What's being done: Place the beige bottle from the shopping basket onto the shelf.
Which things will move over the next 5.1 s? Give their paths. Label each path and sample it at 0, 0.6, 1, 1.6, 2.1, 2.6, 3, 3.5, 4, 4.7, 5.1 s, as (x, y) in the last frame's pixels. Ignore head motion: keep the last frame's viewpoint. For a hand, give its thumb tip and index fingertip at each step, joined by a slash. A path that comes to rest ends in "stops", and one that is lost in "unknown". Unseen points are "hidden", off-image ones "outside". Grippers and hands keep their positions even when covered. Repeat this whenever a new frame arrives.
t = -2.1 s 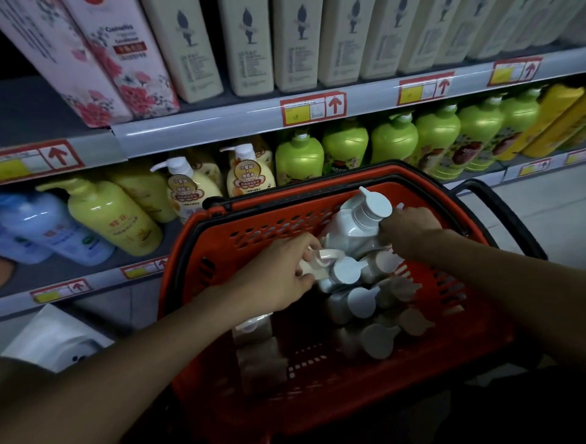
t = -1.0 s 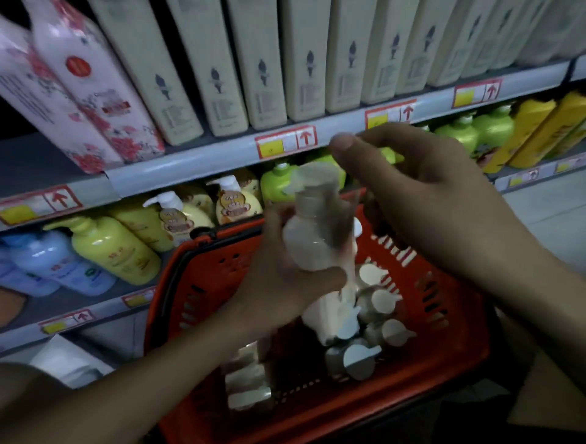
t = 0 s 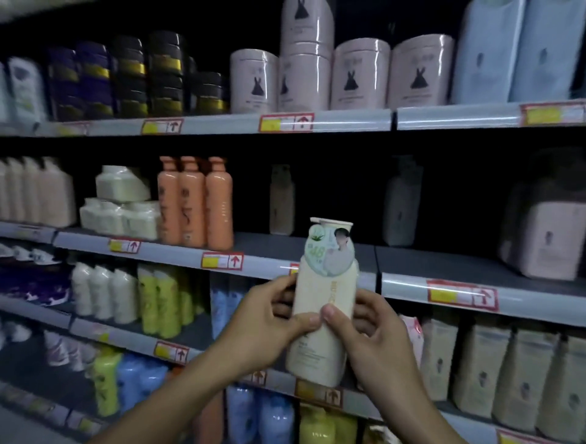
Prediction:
beige pump bottle with round tag: (322, 307) (272, 216) (268, 211) (271, 206) hidden hidden hidden hidden hidden (275, 208) (275, 208)
beige pump bottle with round tag: outside outside outside outside outside outside outside outside outside (413, 411) (284, 250)
left hand: (314, 321)/(315, 286) (267, 221)/(260, 204) (264, 228)/(256, 214) (289, 223)/(285, 204) outside outside outside outside outside (402, 425)/(393, 366) (271, 258)/(275, 238)
right hand: (322, 309)/(338, 293) (271, 226)/(284, 205) (271, 228)/(281, 226) (297, 221)/(295, 212) (573, 422)/(561, 411) outside outside outside outside outside/(428, 427) (281, 268)/(299, 260)

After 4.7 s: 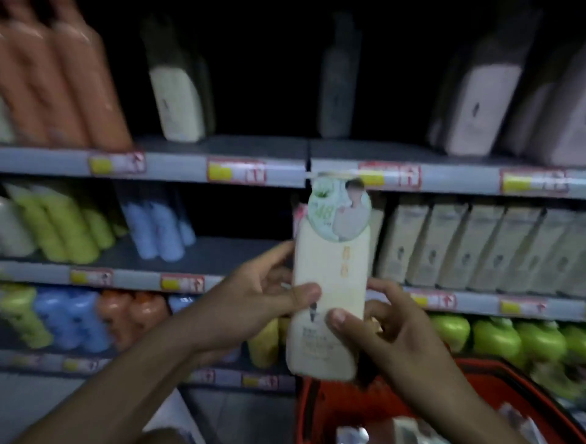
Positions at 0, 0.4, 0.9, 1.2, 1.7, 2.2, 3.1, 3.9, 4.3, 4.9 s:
beige pump bottle with round tag: (330, 279) (174, 120) (151, 84) (152, 80) (156, 86) (154, 81) stops
beige pump bottle with round tag: outside outside outside outside outside outside outside (458, 404) (420, 364) (416, 336)
left hand: (319, 293)/(315, 244) (159, 135)/(161, 106) (139, 88)/(133, 71) (152, 111)/(128, 77) (158, 124)/(143, 95) (202, 106)/(197, 81) outside outside/(458, 394) (425, 370)/(427, 339) (408, 355)/(403, 317)
right hand: (334, 307)/(345, 291) (169, 144)/(199, 137) (147, 93)/(164, 94) (153, 101)/(164, 98) (148, 109)/(177, 110) (203, 86)/(220, 79) outside (435, 372)/(493, 394) (439, 340)/(428, 362) (417, 349)/(411, 338)

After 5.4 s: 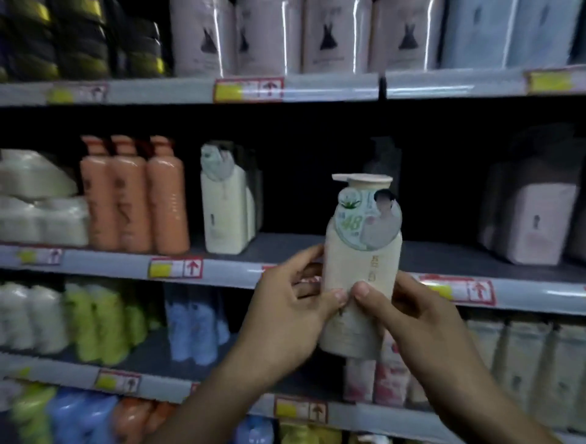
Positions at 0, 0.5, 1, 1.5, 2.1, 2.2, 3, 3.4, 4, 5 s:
beige pump bottle with round tag: (360, 270) (295, 201) (295, 199) (293, 188) hidden hidden hidden hidden (302, 210) (302, 210)
beige pump bottle with round tag: outside outside outside outside outside outside outside outside (405, 369) (285, 203)
left hand: (345, 294)/(339, 247) (288, 211)/(282, 185) (297, 227)/(282, 217) (298, 216)/(286, 198) outside outside outside outside (398, 389)/(370, 332) (281, 219)/(270, 195)
right hand: (360, 289)/(355, 273) (292, 213)/(297, 200) (291, 229)/(309, 222) (304, 215)/(316, 211) outside outside outside outside (400, 436)/(395, 372) (284, 230)/(302, 214)

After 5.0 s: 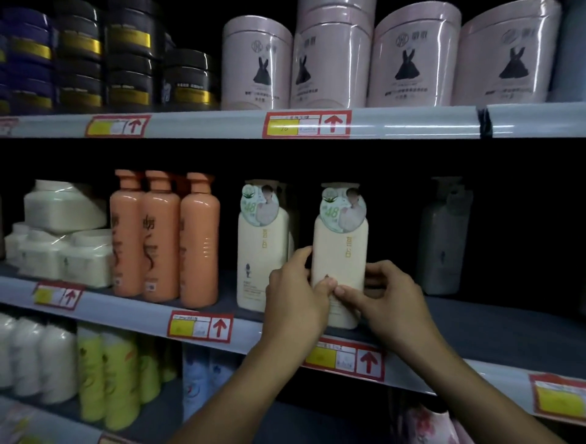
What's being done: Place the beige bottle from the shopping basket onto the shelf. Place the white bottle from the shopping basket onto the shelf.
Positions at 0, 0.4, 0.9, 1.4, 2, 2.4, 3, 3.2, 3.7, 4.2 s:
left hand: (332, 277)/(319, 245) (335, 274)/(313, 247) outside outside outside outside outside outside unknown
right hand: (335, 291)/(356, 270) (339, 284)/(362, 264) outside outside outside outside outside unknown

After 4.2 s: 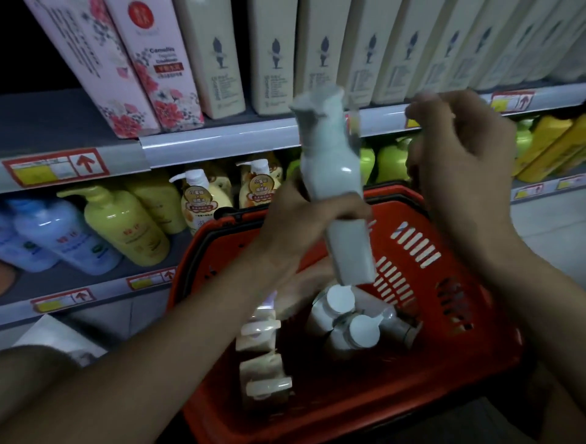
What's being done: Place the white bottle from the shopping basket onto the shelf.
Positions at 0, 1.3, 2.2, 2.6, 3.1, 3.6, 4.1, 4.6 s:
white pump bottle with round tag: (334, 188) hidden hidden outside outside hidden hidden hidden
white pump bottle with round tag: (331, 308) (331, 308) (331, 308) (331, 308) (331, 308) (331, 308) (331, 308) (310, 302)

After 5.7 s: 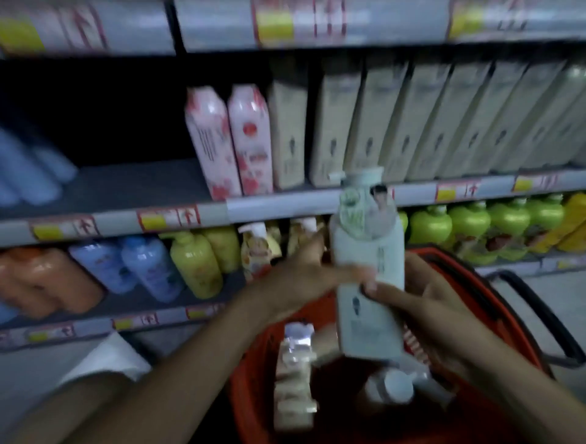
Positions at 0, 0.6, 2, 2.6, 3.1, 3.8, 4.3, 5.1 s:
white pump bottle with round tag: (368, 270) outside outside stops
white pump bottle with round tag: (385, 389) (385, 389) (385, 389) (385, 389) (374, 382) (371, 330) (362, 303) (361, 78)
left hand: (372, 274)/(369, 238) outside outside (346, 311)/(350, 295) (353, 351)/(357, 329) (382, 362)/(364, 308) (370, 303)/(358, 261) (325, 189)/(319, 109)
right hand: (369, 288)/(371, 262) outside outside (399, 287)/(409, 303) (389, 388)/(375, 382) (361, 305)/(385, 319) (372, 294)/(359, 277) (378, 152)/(384, 92)

